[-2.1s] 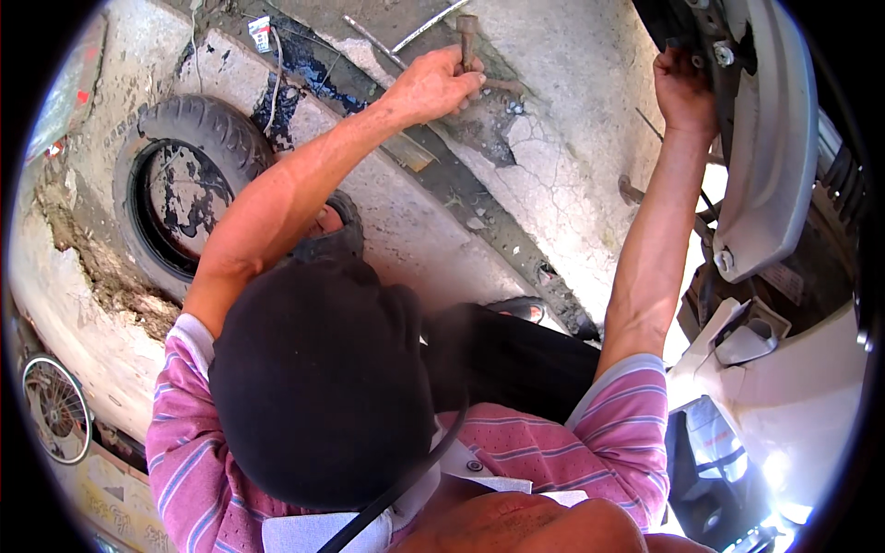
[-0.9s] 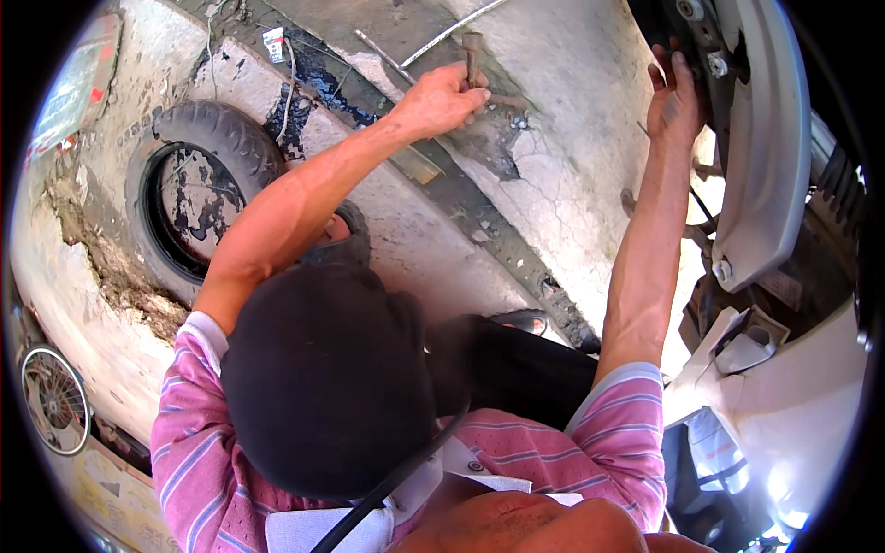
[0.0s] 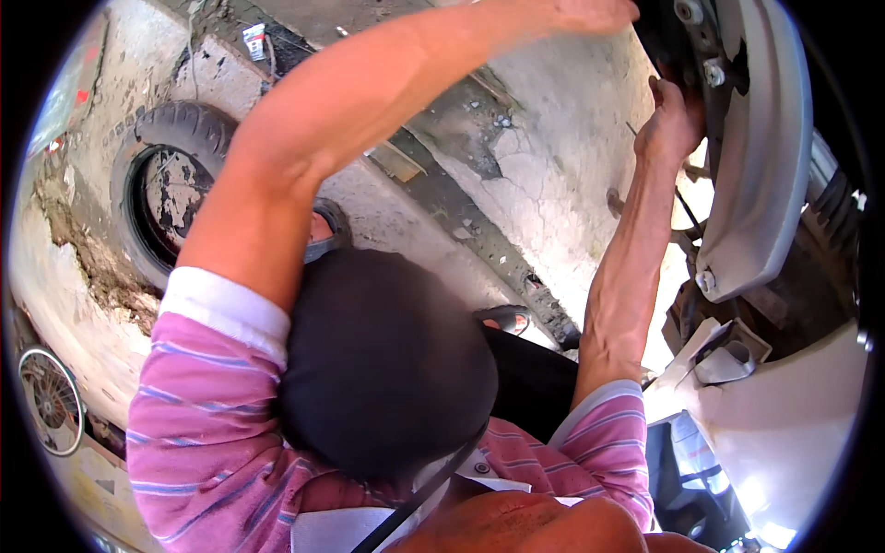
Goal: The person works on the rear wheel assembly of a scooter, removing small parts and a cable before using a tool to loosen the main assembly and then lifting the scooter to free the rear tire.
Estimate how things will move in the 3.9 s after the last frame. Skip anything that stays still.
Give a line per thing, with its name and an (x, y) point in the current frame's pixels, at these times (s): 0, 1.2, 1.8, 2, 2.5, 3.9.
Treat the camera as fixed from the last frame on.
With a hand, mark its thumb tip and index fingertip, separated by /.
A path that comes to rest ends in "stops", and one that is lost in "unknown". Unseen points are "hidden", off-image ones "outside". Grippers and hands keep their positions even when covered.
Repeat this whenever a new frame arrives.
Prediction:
silver swingarm cover: (765, 152) (765, 152) (728, 162) (707, 156) (676, 152) (737, 159)
left hand: outside (604, 9)/outside (724, 90)/(770, 101) (684, 82)/(738, 93) (635, 75)/(690, 73) (738, 76)/(773, 74)
right hand: (660, 80)/(681, 63) (640, 73)/(637, 57) (619, 61)/(618, 55) (627, 63)/(621, 50) (660, 70)/(657, 53) (689, 101)/(679, 71)

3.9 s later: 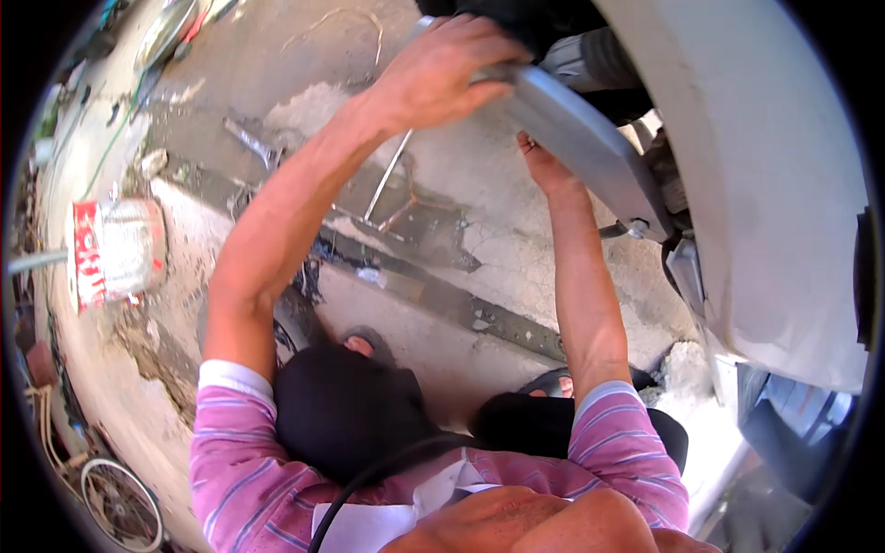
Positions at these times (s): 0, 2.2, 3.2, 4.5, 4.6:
silver swingarm cover: (567, 127) hidden (570, 131) (579, 158) (581, 157)
right hand: (567, 117)/(547, 102) (575, 111)/(551, 101) (564, 142)/(555, 129) (544, 136)/(540, 142) (535, 134)/(532, 141)

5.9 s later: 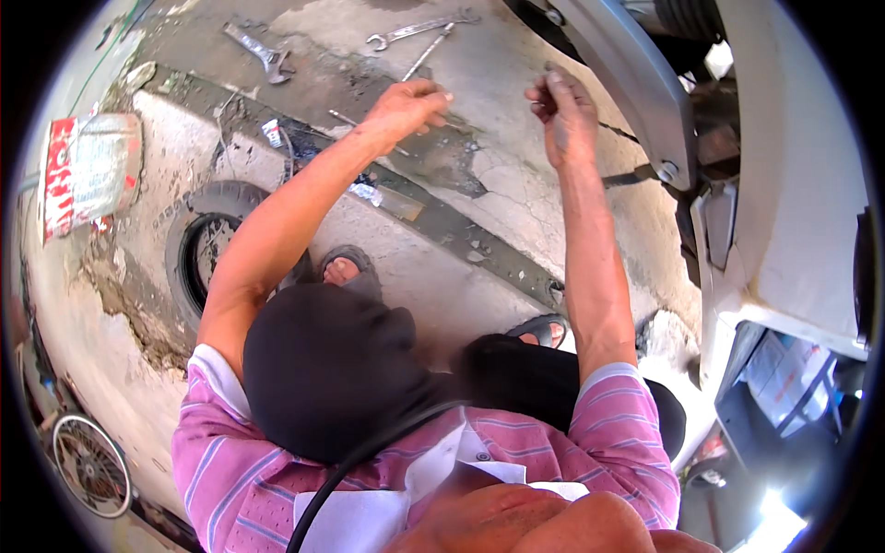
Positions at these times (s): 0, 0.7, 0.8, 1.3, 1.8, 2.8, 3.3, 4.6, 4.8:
rusty Y-shaped socket wrench: (448, 123) (448, 123) (448, 123) (448, 123) (408, 57) (542, 27) (455, 64) (420, 136) (416, 138)
silver swingarm cover: (633, 76) (633, 76) (589, 20) (619, 39) (634, 59) (613, 60) (640, 50) (596, 23) (596, 23)
left hand: (451, 96)/(444, 95) (385, 110)/(377, 104) (387, 114)/(378, 106) (413, 130)/(406, 123) (410, 63)/(403, 63) outside (420, 49)/(411, 63) (414, 142)/(408, 143) (412, 142)/(407, 145)
right hand: (552, 76)/(543, 73) (553, 49)/(559, 36) (590, 40)/(601, 22) (644, 60)/(664, 38) (644, 62)/(672, 46) (622, 66)/(648, 48) (654, 62)/(686, 54) (582, 49)/(580, 45) (589, 48)/(587, 40)

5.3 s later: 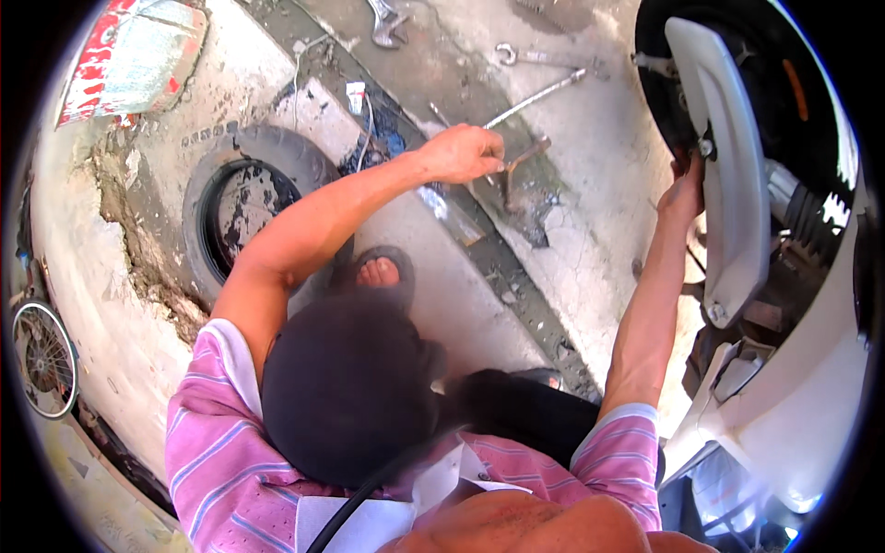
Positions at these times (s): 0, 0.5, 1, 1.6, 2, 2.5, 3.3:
rusty Y-shaped socket wrench: (509, 166) (494, 117) stops
left hand: (496, 169)/(495, 158) (493, 114)/(493, 101) (481, 115)/(481, 104) (394, 148)/(386, 150) (348, 154)/(334, 157) (232, 125)/(234, 138) unknown
right hand: (694, 151)/(701, 147) (693, 151)/(699, 151) (698, 152)/(700, 150) (696, 151)/(699, 149) (695, 151)/(696, 146) (703, 162)/(701, 153) (690, 183)/(693, 178)

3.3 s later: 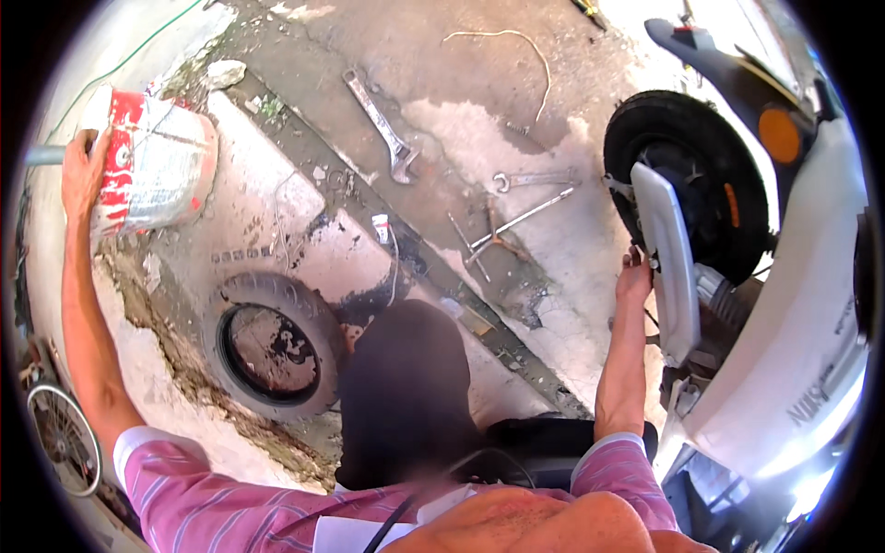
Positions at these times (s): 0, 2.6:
left hand: (106, 135)/(94, 134) (86, 175)/(80, 161)
right hand: (646, 250)/(648, 243) (425, 50)/(426, 55)

